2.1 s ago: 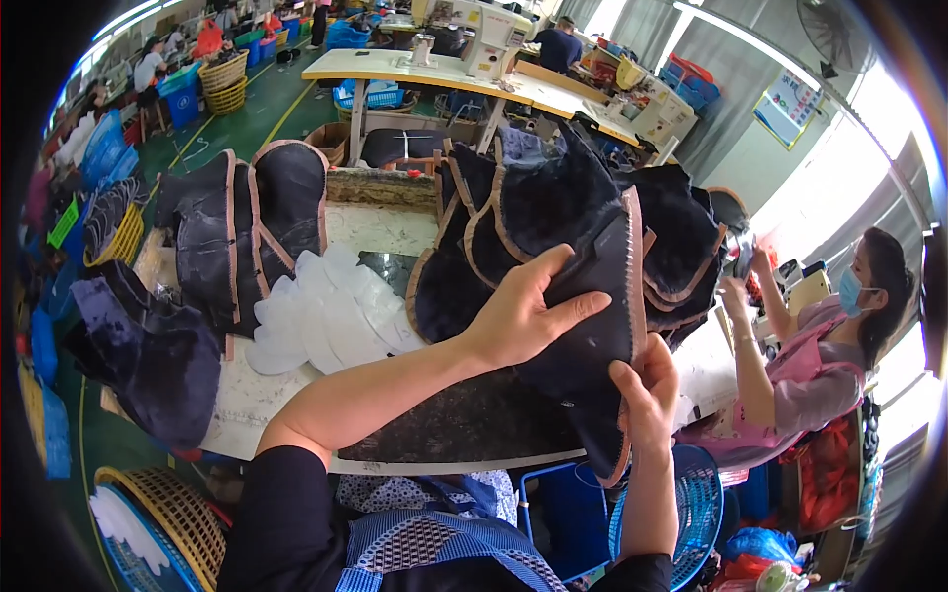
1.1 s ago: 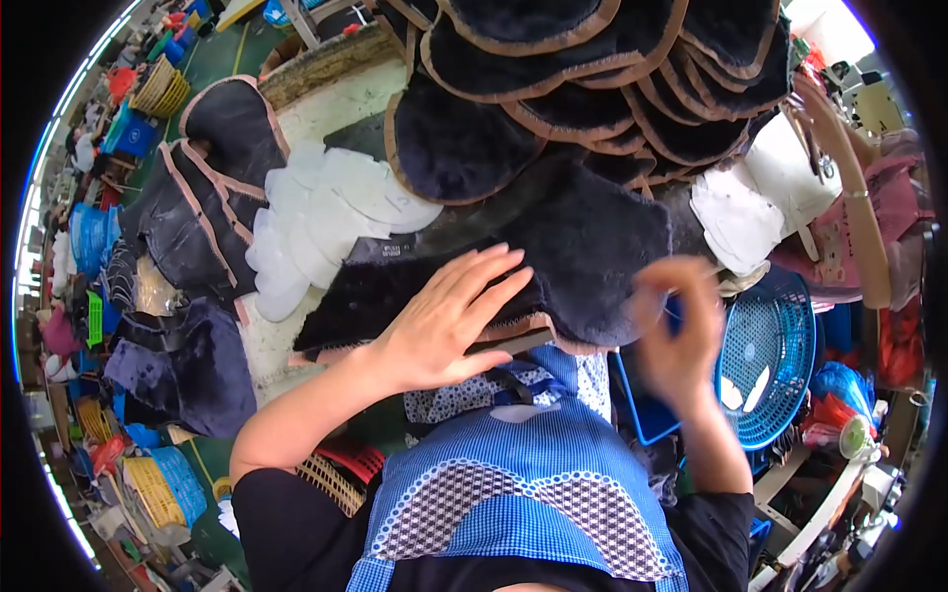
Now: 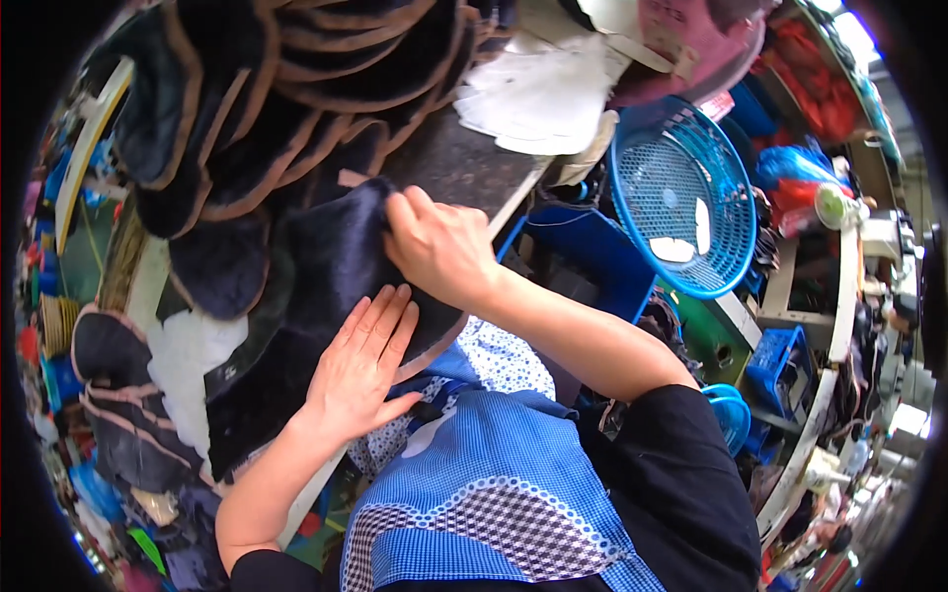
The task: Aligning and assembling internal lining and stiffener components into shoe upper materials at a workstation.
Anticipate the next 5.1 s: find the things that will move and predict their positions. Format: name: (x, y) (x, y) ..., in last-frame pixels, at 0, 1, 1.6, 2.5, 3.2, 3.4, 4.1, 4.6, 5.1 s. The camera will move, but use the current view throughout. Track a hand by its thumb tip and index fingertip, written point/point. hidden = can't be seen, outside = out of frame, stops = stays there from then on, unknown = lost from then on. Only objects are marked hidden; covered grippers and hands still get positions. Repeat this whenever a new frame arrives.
black fur-lined shoe upper with tan trim: (323, 303) (317, 334) (338, 356) (178, 344) (201, 429) (198, 416) (152, 419) (205, 372) hidden
left hand: (413, 398)/(413, 305) (297, 281)/(283, 212) (239, 309)/(244, 300) (77, 347)/(124, 300) (173, 449)/(111, 415) (182, 456)/(149, 449) (118, 415)/(92, 453) (100, 371)/(85, 293) (129, 153)/(139, 115)
right hand: (391, 232)/(406, 216) (408, 271)/(397, 251) (425, 241)/(430, 225) (126, 112)/(126, 133) (162, 375)/(180, 362) (163, 348)/(192, 358) (162, 409)/(124, 330) (197, 298)/(274, 309) unknown

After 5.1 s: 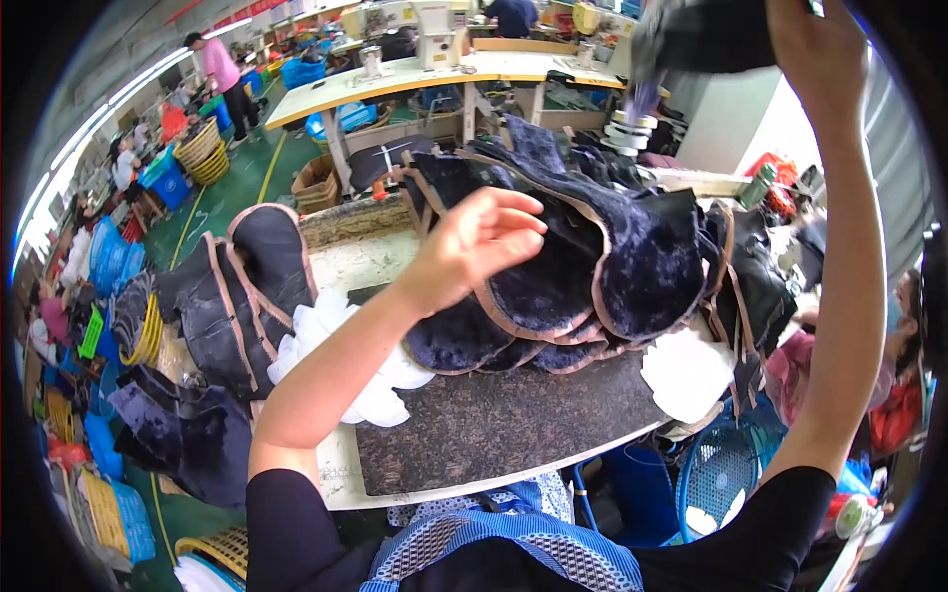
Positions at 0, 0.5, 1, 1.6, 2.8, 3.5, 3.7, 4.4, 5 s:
black leather shoe upper with tan trim: (210, 318) (210, 318) (162, 303) (473, 440) (518, 396) stops
white half-moon toe stiffener: hidden hidden hidden hidden hidden (692, 386) (778, 334) (585, 428) (591, 423)
left hand: (523, 247)/(524, 218) (300, 266)/(279, 244) (154, 305)/(149, 293) (443, 504)/(446, 471) (636, 452)/(657, 413) (645, 441)/(656, 399) (645, 438)/(654, 397) (556, 435)/(535, 442) (564, 441)/(540, 446)
right hand: outside (712, 258)/(707, 238) (738, 278)/(734, 269) (590, 396)/(587, 370) (686, 416)/(693, 387) (694, 406)/(697, 402) (799, 355)/(797, 351) (596, 441)/(595, 453) (603, 427)/(604, 442)

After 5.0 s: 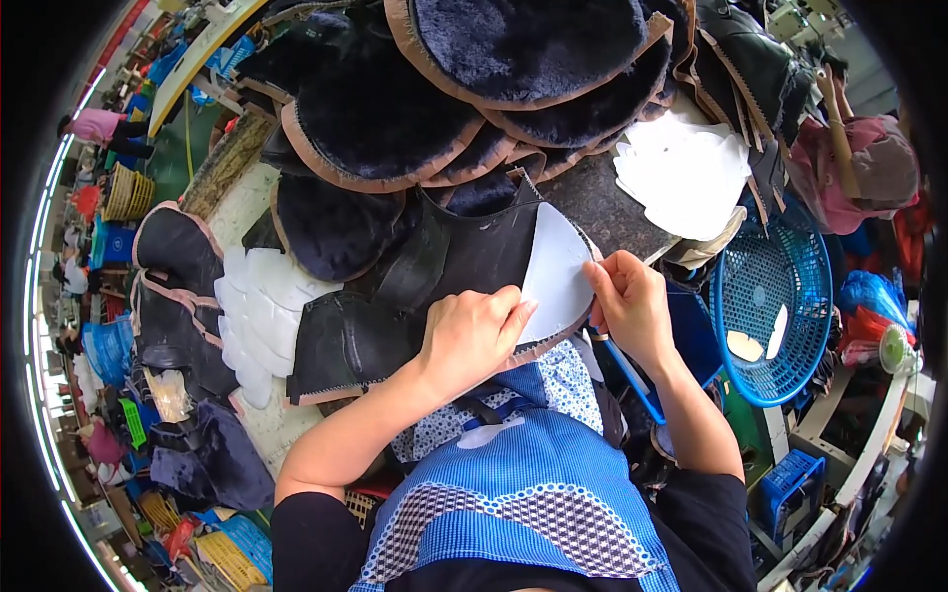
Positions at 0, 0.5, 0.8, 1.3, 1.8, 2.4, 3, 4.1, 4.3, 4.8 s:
black leather shoe upper with tan trim: (430, 281) (428, 310) (411, 321) (408, 339) (408, 339) (408, 339) (408, 339) (388, 333) (380, 345) (356, 339)
white half-moon toe stiffener: (557, 275) (544, 264) (536, 316) (536, 316) (536, 316) (536, 316) (536, 316) (536, 316) (536, 316) (567, 274)
white notched heel stiffener: hidden hidden hidden (277, 296) (288, 273) (267, 362) (399, 366) (390, 344) (390, 349) (391, 363)
left hand: (535, 305)/(508, 317) (522, 347)/(523, 328) (437, 408)/(404, 356) (321, 351)/(285, 329) (329, 327)/(276, 283) (280, 390)/(293, 376) (367, 363)/(372, 383) (396, 357)/(379, 337) (393, 371)/(387, 353) (366, 337)/(376, 323)
right hand: (587, 268)/(595, 288) (564, 326)/(554, 301) (574, 290)/(566, 285) (309, 300)/(297, 283) (308, 248)/(316, 242) (288, 353)/(270, 306) (426, 323)/(455, 329) (422, 361)/(399, 330) (426, 358)/(401, 341) (442, 289)/(413, 282)

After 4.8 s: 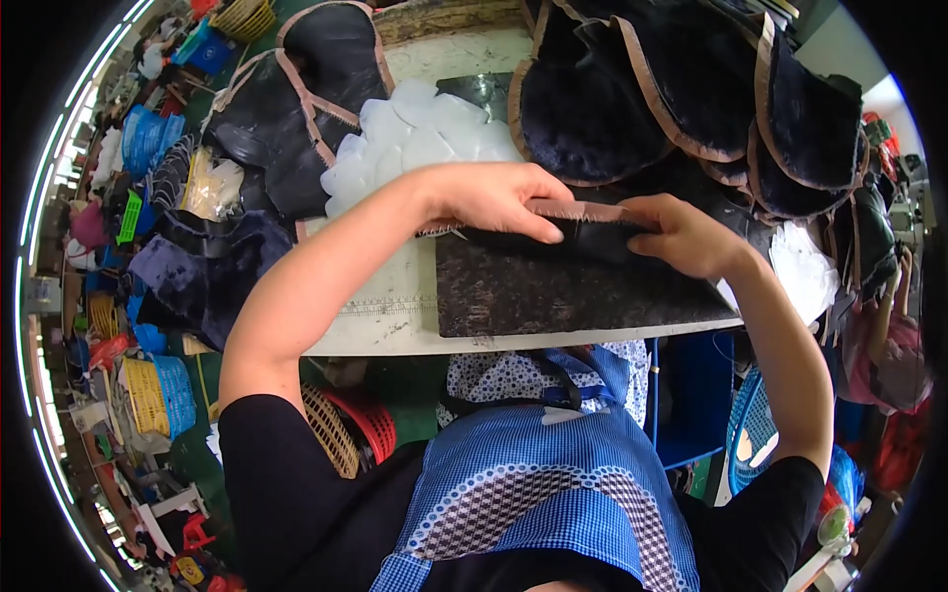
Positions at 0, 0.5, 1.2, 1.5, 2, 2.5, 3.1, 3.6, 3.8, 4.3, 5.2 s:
black leather shoe upper with tan trim: (600, 234) (550, 287) (343, 429) stops
white half-moon toe stiffener: (729, 293) hidden hidden hidden hidden (714, 308) stops
navy fur lining with printed strip: (200, 278) (200, 278) (169, 275) (182, 276) (182, 458) (206, 266) (543, 395) (589, 431) (591, 404) (616, 313) (595, 411)
navy fur lining piece: hidden hidden (152, 154) (174, 138) (195, 246) (259, 206) stops
left hand: (562, 242)/(564, 237) (464, 280)/(448, 235) (178, 303)/(187, 284) (194, 350)/(180, 299) (127, 458)/(134, 451) (229, 317)/(217, 254) (471, 307)/(449, 299) (508, 363)/(499, 349) (471, 314)/(456, 310) (509, 216)/(493, 215) (576, 410)/(567, 390)
right hand: (638, 246)/(609, 225) (603, 326)/(599, 286) (465, 290)/(436, 253) (223, 240)/(253, 243) (174, 205)/(187, 197) (244, 246)/(292, 215) (665, 365)/(698, 355) (717, 427)/(729, 411) (729, 378)/(734, 377) (758, 331)/(769, 321) (656, 417)/(661, 384)

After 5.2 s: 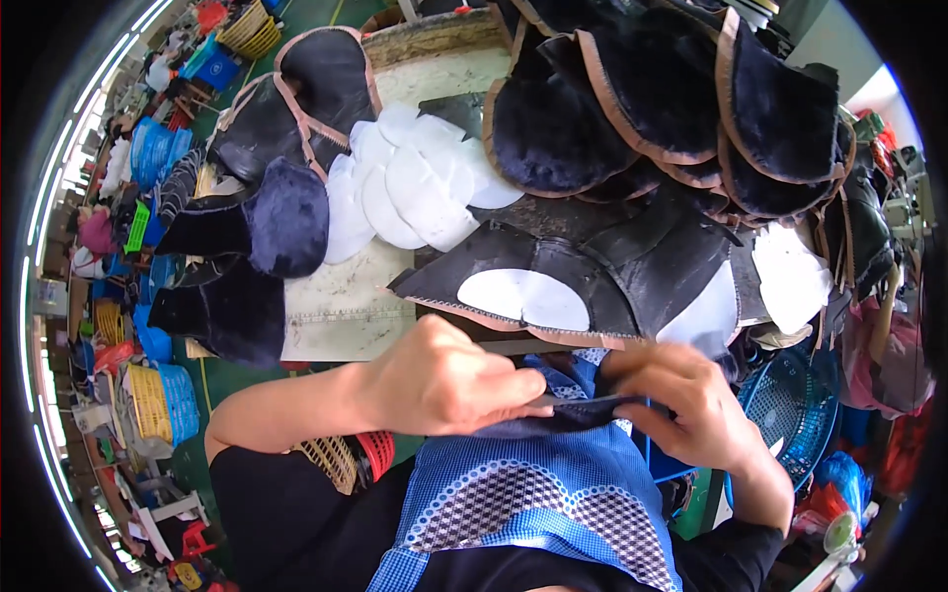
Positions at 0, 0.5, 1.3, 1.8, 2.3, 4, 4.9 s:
black leather shoe upper with tan trim: (592, 278) (592, 278) (592, 278) (538, 248) (540, 279) (615, 178) (692, 194)
navy fur lining with printed strip: (555, 414) (543, 313) (532, 303) (515, 309) (527, 333) (578, 86) (668, 342)
left hand: (532, 412)/(521, 392) (484, 263)/(452, 270) (487, 258)/(464, 263) (484, 273)/(467, 272) (502, 301)/(510, 246) (538, 149)/(565, 145) (639, 182)/(659, 121)
right hand: (619, 420)/(622, 386) (572, 275)/(584, 272) (570, 271)/(579, 262) (533, 270)/(528, 252) (570, 288)/(576, 250) (594, 287)/(634, 216) (743, 259)/(734, 246)

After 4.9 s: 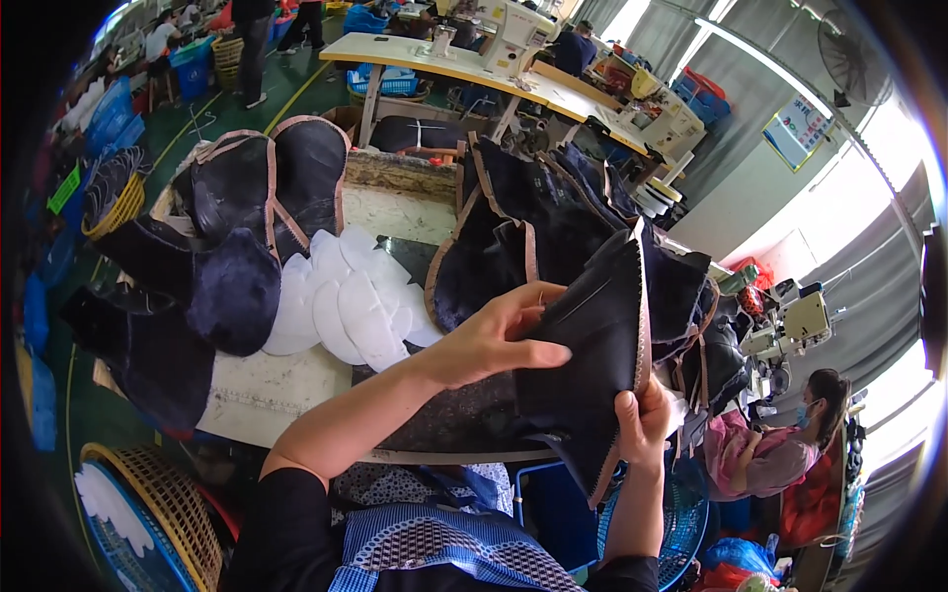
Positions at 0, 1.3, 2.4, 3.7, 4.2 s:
black leather shoe upper with tan trim: (590, 355) (422, 458) (450, 492) (470, 506) (458, 493)
navy fur lining with printed strip: (570, 444) (432, 402) (437, 447) (467, 451) (472, 442)
left hand: (568, 350)/(581, 312) (432, 157)/(452, 179) (406, 414)/(424, 410) (484, 394)/(490, 359) (520, 406)/(533, 390)
right hand: (619, 393)/(613, 387) (458, 449)/(460, 436) (494, 408)/(498, 396) (507, 373)/(521, 364) (553, 387)/(563, 381)

